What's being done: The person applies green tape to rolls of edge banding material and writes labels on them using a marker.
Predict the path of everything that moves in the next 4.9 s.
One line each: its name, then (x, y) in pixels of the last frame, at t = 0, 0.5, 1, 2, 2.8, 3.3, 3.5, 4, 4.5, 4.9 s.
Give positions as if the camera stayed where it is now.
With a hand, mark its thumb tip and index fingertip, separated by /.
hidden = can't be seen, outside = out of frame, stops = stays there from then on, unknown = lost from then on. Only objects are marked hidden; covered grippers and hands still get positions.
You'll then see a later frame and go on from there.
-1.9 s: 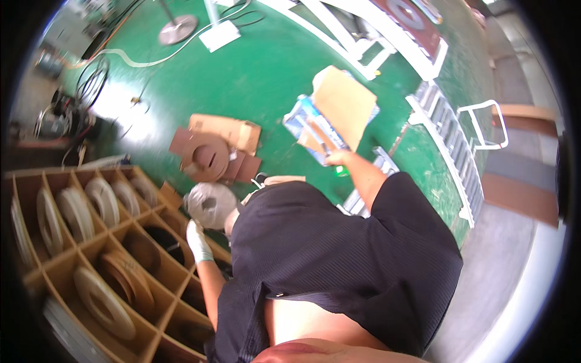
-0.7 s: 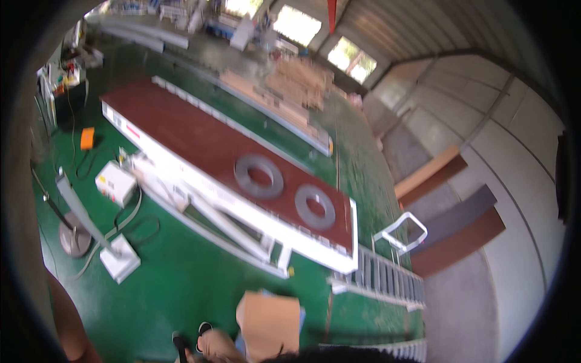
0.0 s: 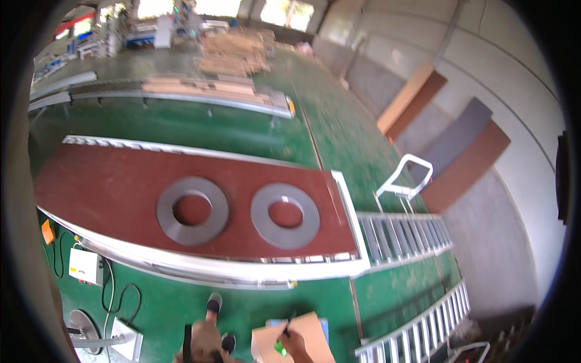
green tape roll: (281, 348) (281, 323) (263, 279) (309, 261) (303, 303) (334, 245) stops
black marker: (287, 327) (290, 306) (253, 236) (253, 196) stops
gray edge banding roll: (285, 215) (285, 215) (285, 215) (285, 215) (297, 217) stops
left hand: (242, 303)/(246, 225) (254, 263)/(250, 263) (253, 238)/(256, 240) (262, 228)/(272, 213) (285, 254)/(298, 240) (273, 251)/(285, 240) (274, 253)/(287, 240) (275, 253)/(287, 240) stops
right hand: (278, 335)/(282, 334) (286, 308)/(284, 310) (272, 267)/(263, 268) (306, 261)/(316, 251) (301, 297)/(314, 296) (333, 241)/(342, 237) (316, 253)/(309, 259) (300, 257)/(294, 263) (287, 261)/(290, 268) (287, 272)/(287, 279)

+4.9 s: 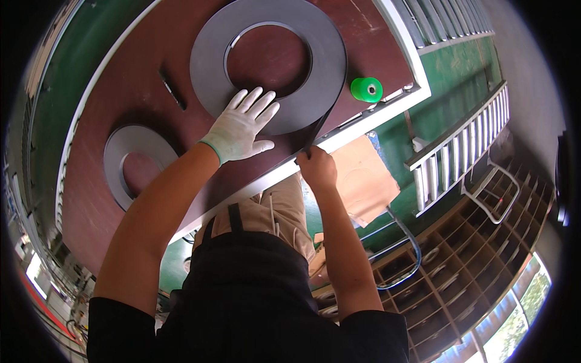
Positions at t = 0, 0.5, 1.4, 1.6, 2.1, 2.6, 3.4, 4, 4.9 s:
green tape roll: (366, 89) (366, 89) (363, 86) (362, 89) (365, 88) (303, 216) (294, 260) (322, 258) (364, 205)
left hand: (270, 143)/(274, 103) (265, 135)/(273, 102) (265, 132)/(269, 98) (265, 133)/(268, 99) (228, 118)/(212, 91) (290, 225)/(304, 172) (269, 247)/(273, 250) (254, 225)/(259, 188) (308, 206)/(324, 196)
right hand: (301, 154)/(307, 158) (273, 140)/(277, 146) (345, 100)/(374, 77) (345, 99)/(374, 78) (353, 93)/(375, 79) (301, 227)/(320, 163) (285, 245)/(310, 236) (336, 273)/(325, 202) (395, 179)/(333, 172)

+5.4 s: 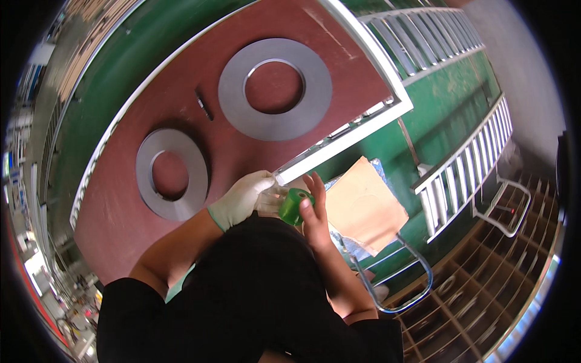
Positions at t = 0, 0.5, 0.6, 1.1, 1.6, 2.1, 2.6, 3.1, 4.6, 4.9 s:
green tape roll: (296, 206) (310, 197) (302, 192) (290, 150) (286, 161) (285, 163) (287, 171) (289, 171) (292, 116) (278, 105)
gray edge banding roll: (274, 88) (274, 88) (274, 88) (274, 88) (275, 89) (277, 88) (277, 89) (276, 89) (302, 95) (290, 90)
left hand: (271, 177)/(279, 182) (280, 153)/(283, 157) (274, 144)/(274, 148) (266, 108)/(263, 109) (264, 111)/(267, 113) (265, 142)/(273, 113) (268, 142)/(275, 111) (274, 148)/(272, 109) (291, 152)/(297, 115) (289, 151)/(288, 117)
right hand: (300, 201)/(314, 174) (297, 208)/(321, 185) (292, 202)/(313, 180) (279, 156)/(300, 138) (271, 169)/(293, 154) (271, 172)/(295, 156) (275, 176)/(297, 164) (277, 176)/(300, 164) (282, 132)/(297, 117) (274, 113)/(286, 99)

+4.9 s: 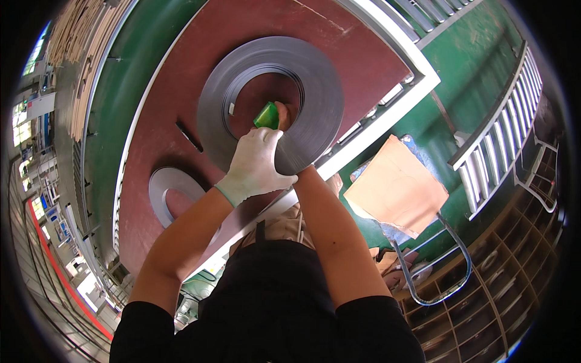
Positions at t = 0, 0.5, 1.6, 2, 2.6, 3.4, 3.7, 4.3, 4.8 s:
green tape roll: (267, 116) (278, 123) (347, 194) (352, 194) (346, 195) (270, 127) (279, 134) (288, 147) (280, 147)
gray edge banding roll: (268, 103) (269, 108) (273, 114) (276, 117) (276, 116) (271, 120) (271, 116) (279, 127) (279, 129)
left hand: (288, 174)/(278, 133) (299, 174)/(289, 141) (307, 173)/(297, 141) (304, 173)/(292, 139) (303, 172)/(299, 134) (286, 186)/(287, 143) (299, 184)/(296, 142) (303, 183)/(308, 161) (308, 188)/(291, 152)
right hand: (268, 123)/(277, 103) (345, 166)/(360, 145) (339, 199)/(356, 170) (345, 200)/(365, 172) (339, 201)/(361, 175) (272, 136)/(286, 110) (294, 158)/(299, 140) (284, 166)/(297, 134) (282, 155)/(278, 130)

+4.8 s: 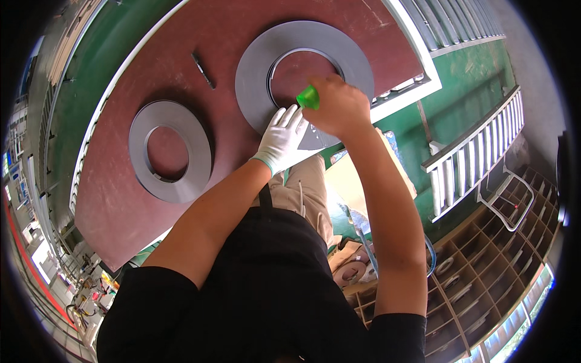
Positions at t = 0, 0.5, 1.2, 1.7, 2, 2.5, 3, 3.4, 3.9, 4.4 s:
green tape roll: (310, 98) (343, 178) (299, 96) (282, 74) (284, 66) (317, 141) (333, 169) (318, 126) (302, 83) (333, 166)
gray edge banding roll: (304, 84) (310, 82) (312, 86) (298, 63) (301, 64) (301, 64) (302, 61) (345, 94) (345, 114) (301, 50)
left hand: (314, 149)/(304, 111) (302, 136)/(306, 109) (298, 111)/(304, 81) (281, 84)/(286, 65) (290, 75)/(291, 56) (309, 139)/(315, 116) (287, 121)/(294, 86) (310, 157)/(324, 104) (310, 187)/(329, 140) (238, 53)/(292, 69)
right hand: (311, 105)/(311, 82) (334, 187)/(362, 156) (291, 110)/(315, 92) (281, 88)/(298, 69) (308, 143)/(329, 119) (311, 148)/(330, 120) (323, 171)/(355, 140) (301, 133)/(326, 108) (289, 91)/(327, 65) (323, 167)/(345, 154)

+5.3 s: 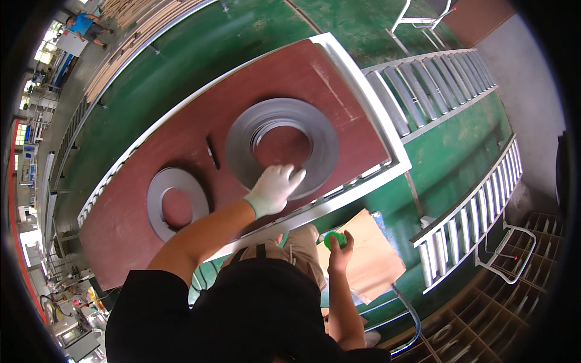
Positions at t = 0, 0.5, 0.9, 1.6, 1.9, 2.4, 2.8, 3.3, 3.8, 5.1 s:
green tape roll: (335, 240) (355, 236) (316, 221) (299, 248) (279, 244) (270, 236) (278, 252) (285, 251) (277, 255) (272, 216)
gray edge banding roll: (282, 149) (291, 140) stops
gray edge banding roll: (178, 206) (178, 206) (178, 206) (211, 189) (178, 205) (194, 197) stops
left hand: (284, 191)/(302, 171) (309, 213)/(310, 189) (218, 240)/(212, 215) (191, 236)/(187, 212) (148, 242)/(152, 235) unknown
right hand: (332, 237)/(344, 232) (351, 233)/(363, 226) (310, 218)/(325, 207) (288, 251)/(301, 238) (273, 243)/(287, 233) (258, 235)/(277, 223) (266, 250)/(286, 240) (273, 248)/(292, 239) (267, 250)/(285, 245) (265, 215)/(281, 205)

